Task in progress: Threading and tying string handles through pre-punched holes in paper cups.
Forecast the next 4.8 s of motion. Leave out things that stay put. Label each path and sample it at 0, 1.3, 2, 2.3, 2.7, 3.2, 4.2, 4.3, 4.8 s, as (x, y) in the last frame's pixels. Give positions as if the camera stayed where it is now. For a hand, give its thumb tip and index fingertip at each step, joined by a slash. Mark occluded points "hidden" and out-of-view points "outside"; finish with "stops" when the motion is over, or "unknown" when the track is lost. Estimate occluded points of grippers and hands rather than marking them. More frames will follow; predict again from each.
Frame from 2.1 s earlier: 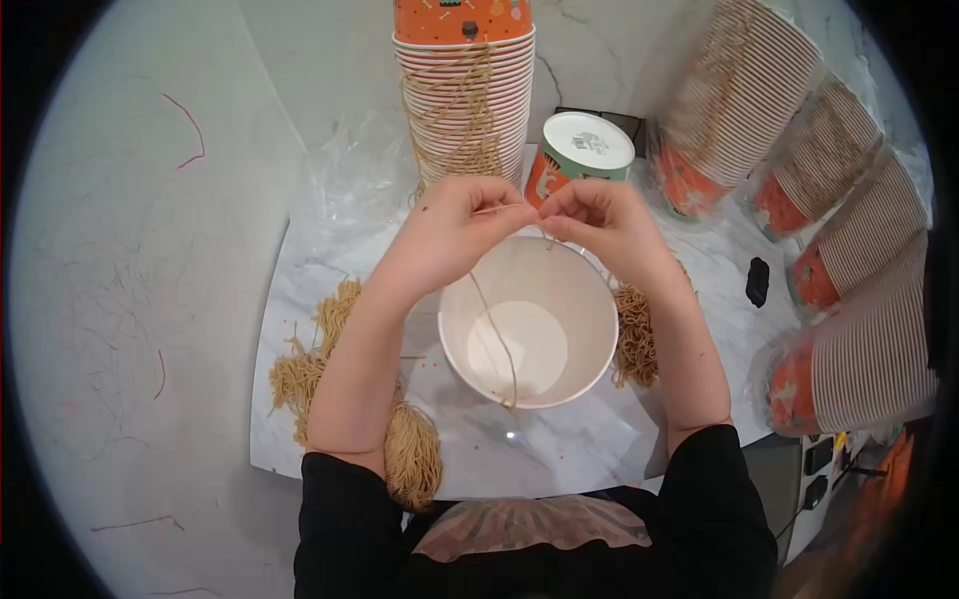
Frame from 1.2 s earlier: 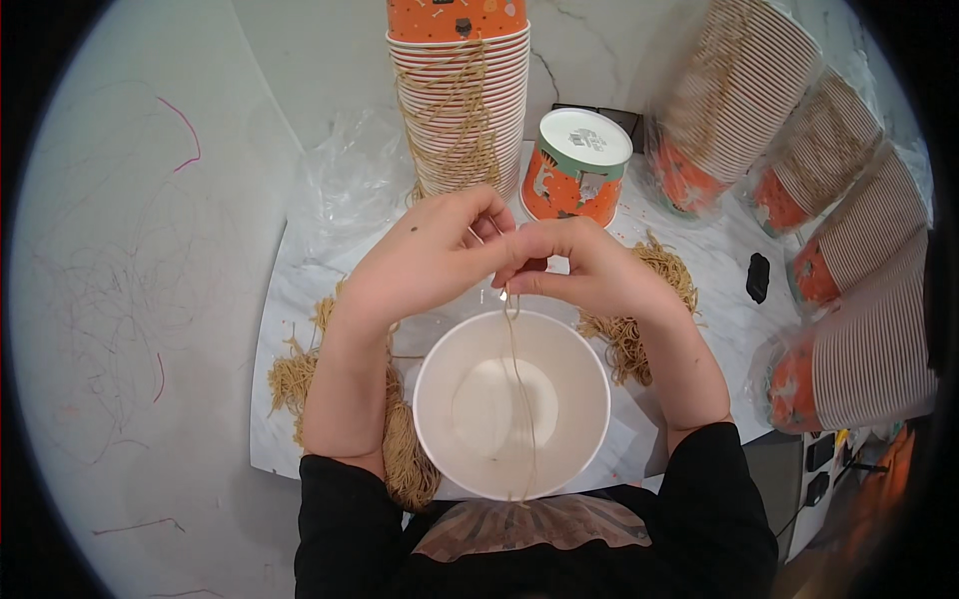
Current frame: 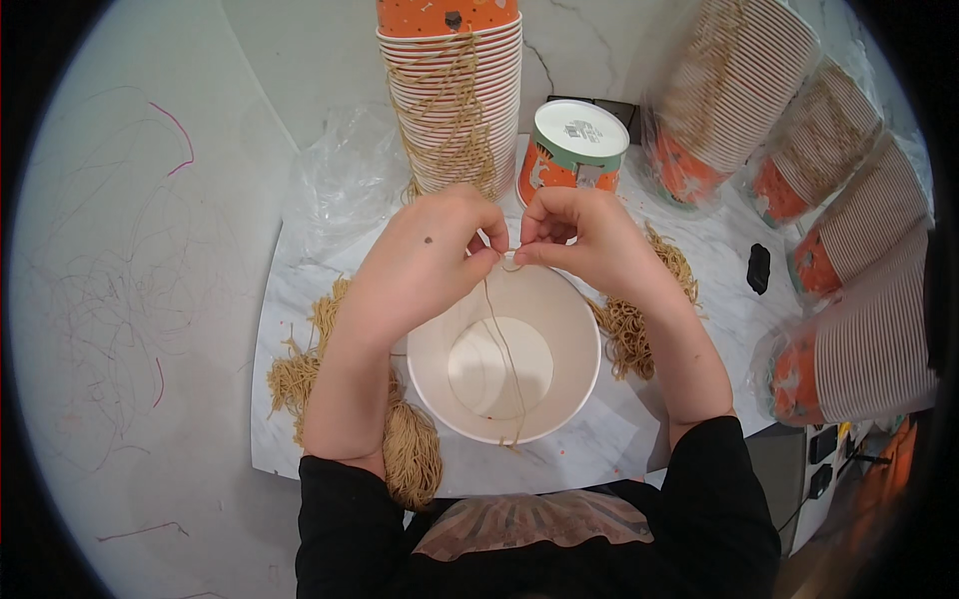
tan string handle: (505, 344) (488, 343) (490, 345) (507, 340) (502, 333) (498, 334) (495, 328) (504, 329) (490, 330)
left hand: (491, 256)/(491, 244) (503, 249)/(497, 242) (500, 247)/(505, 244) (504, 239)/(504, 239) (505, 229)/(498, 233) stops
right hand: (525, 258)/(538, 244) (523, 241)/(523, 225) (525, 246)/(520, 222) (515, 267)/(530, 241) (506, 254)/(519, 239) (510, 251)/(521, 242) (519, 241)/(526, 234) (525, 234)/(530, 227) (516, 246)/(522, 237)

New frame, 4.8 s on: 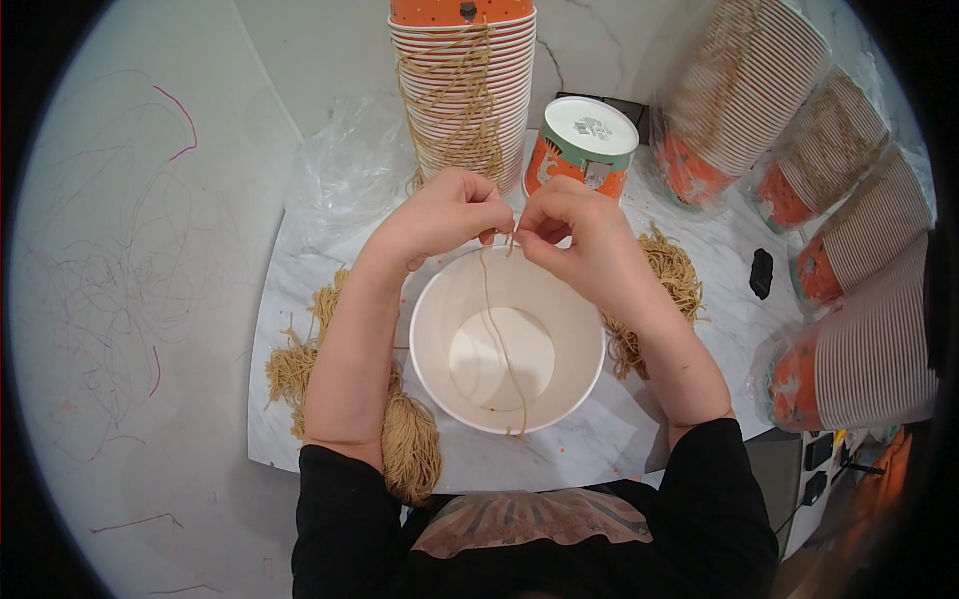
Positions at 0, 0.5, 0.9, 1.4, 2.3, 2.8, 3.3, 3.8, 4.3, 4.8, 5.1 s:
orange and green paper cup with white inside: (506, 340) (507, 340) (507, 339) (506, 340) (507, 337) (508, 335) (509, 326) (517, 323) stops
tan string handle: (494, 325) (496, 330) (504, 326) (503, 327) (501, 327) (502, 325) (502, 318) (500, 319) (504, 313) stops
left hand: (508, 220)/(500, 231) (511, 223)/(501, 236) (511, 225)/(499, 238) (511, 222)/(499, 239) (508, 224)/(498, 238) (510, 226)/(503, 230) (514, 220)/(507, 218) (510, 219)/(514, 211) stops
right hand: (523, 241)/(529, 232) (522, 247)/(532, 237) (535, 243)/(545, 232) (525, 242)/(534, 235) (519, 242)/(527, 236) (527, 228)/(533, 225) (530, 221)/(534, 220) (530, 217)/(533, 216) (525, 215)/(536, 215) (532, 209)/(537, 207) (528, 217)/(534, 215)

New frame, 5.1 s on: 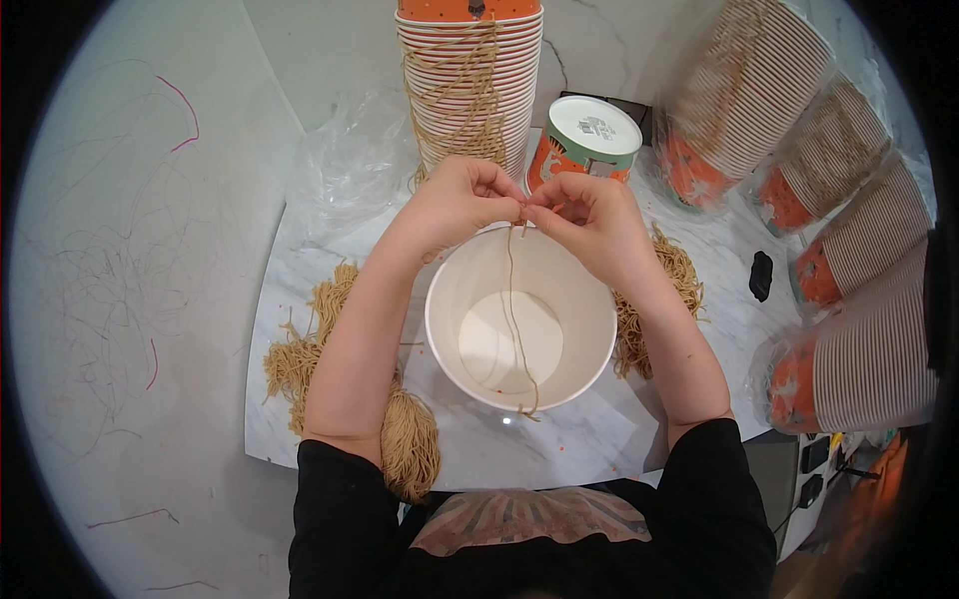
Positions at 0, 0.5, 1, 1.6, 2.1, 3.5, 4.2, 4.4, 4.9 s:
left hand: (522, 212)/(519, 206) (529, 195)/(533, 187) (527, 196)/(527, 184) (526, 197)/(526, 190) (524, 199)/(516, 187) (526, 197)/(516, 206) stops
right hand: (532, 214)/(537, 213) (545, 194)/(546, 196) (539, 192)/(541, 194) (538, 195)/(537, 197) (538, 202)/(538, 208) (539, 204)/(539, 202) (538, 199)/(536, 198) (537, 201)/(535, 199) (528, 215)/(524, 212)

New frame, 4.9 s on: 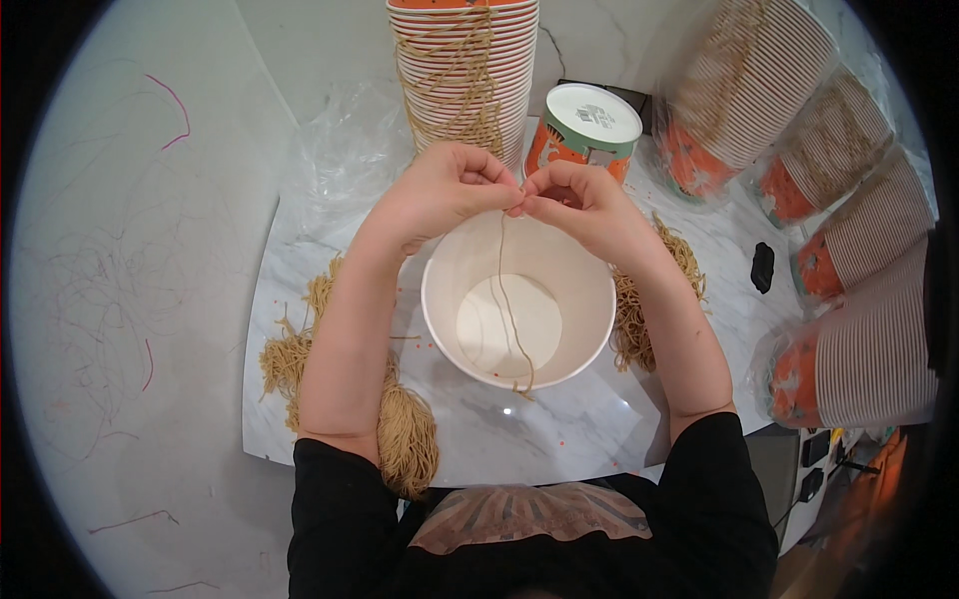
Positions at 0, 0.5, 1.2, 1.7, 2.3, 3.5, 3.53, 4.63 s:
orange and green paper cup with white inside: (518, 297) (512, 308) (517, 300) (507, 313) (512, 309) (519, 296) (519, 296) (524, 283)
tan string handle: (502, 291) (498, 297) (495, 291) (496, 302) (500, 298) (507, 283) (508, 283) (494, 273)
left hand: (516, 196)/(514, 196) (502, 195)/(502, 191) (503, 188)/(504, 188) (506, 194)/(504, 189) (505, 192)/(505, 191) (520, 185)/(517, 189) (520, 185)/(518, 188) (502, 148)/(479, 139)

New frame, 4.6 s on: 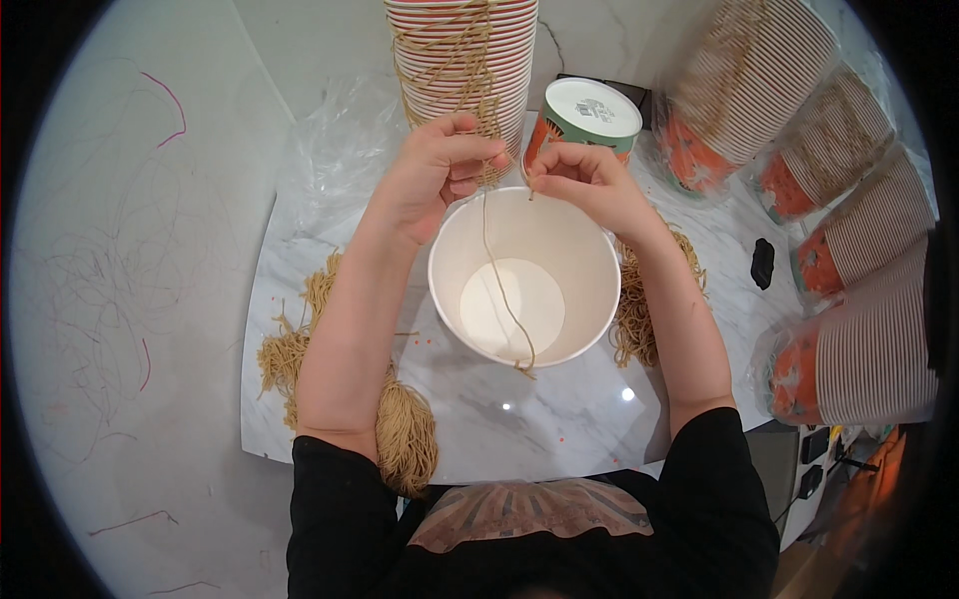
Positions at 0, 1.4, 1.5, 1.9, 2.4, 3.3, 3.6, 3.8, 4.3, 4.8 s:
orange and green paper cup with white inside: (524, 279) (522, 299) (522, 299) (522, 299) (506, 298) (524, 220) (518, 134) (493, 142) hidden outside
tan string handle: (494, 268) (492, 281) (495, 304) (495, 304) (495, 304) hidden hidden hidden hidden hidden
left hand: (502, 143)/(479, 133) (493, 153)/(478, 153) (489, 161)/(475, 161) (509, 246)/(523, 213) (476, 408)/(550, 366) (406, 121)/(478, 120) (401, 99)/(466, 79) (358, 92)/(429, 60) (239, 81)/(343, 45) (303, 102)/(328, 96)
right hand: (538, 187)/(536, 185) (548, 190)/(537, 191) (586, 195)/(571, 188) (628, 315)/(598, 307) (622, 325)/(602, 314) (627, 127)/(596, 110) (610, 246)/(655, 44) (527, 329)/(653, 27) unknown

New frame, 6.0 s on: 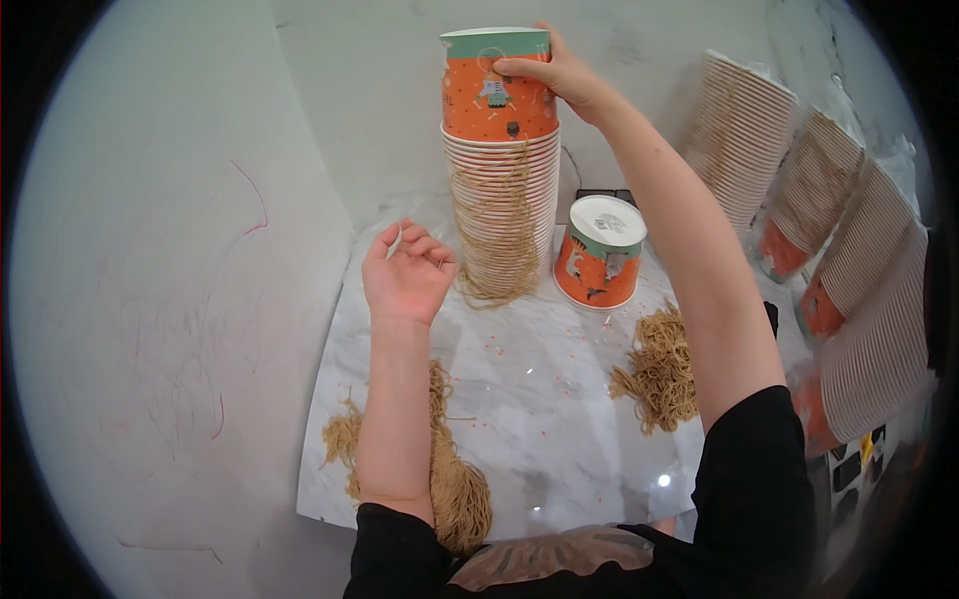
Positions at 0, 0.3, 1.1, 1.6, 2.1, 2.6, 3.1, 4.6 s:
orange and green paper cup with white inside: (599, 252) (599, 252) (600, 246) (625, 237) (658, 207) (662, 244) (631, 248) (636, 235)
orange and green paper cup with white inside: hidden hidden (572, 301) (586, 302) (589, 268) (584, 239) (568, 268) (577, 320)
left hand: (397, 226)/(403, 225) (412, 226)/(419, 226) (548, 266)/(554, 268) (581, 274)/(583, 268) (566, 281)/(561, 251) (541, 285)/(533, 239) (534, 270)/(525, 224) (579, 324)/(560, 286)
right hand: (497, 69)/(536, 31) (530, 138)/(574, 67) (650, 231)/(652, 220) (697, 241)/(699, 227) (732, 216)/(728, 204) (699, 226)/(701, 229) (663, 240)/(677, 248) (639, 261)/(639, 269)

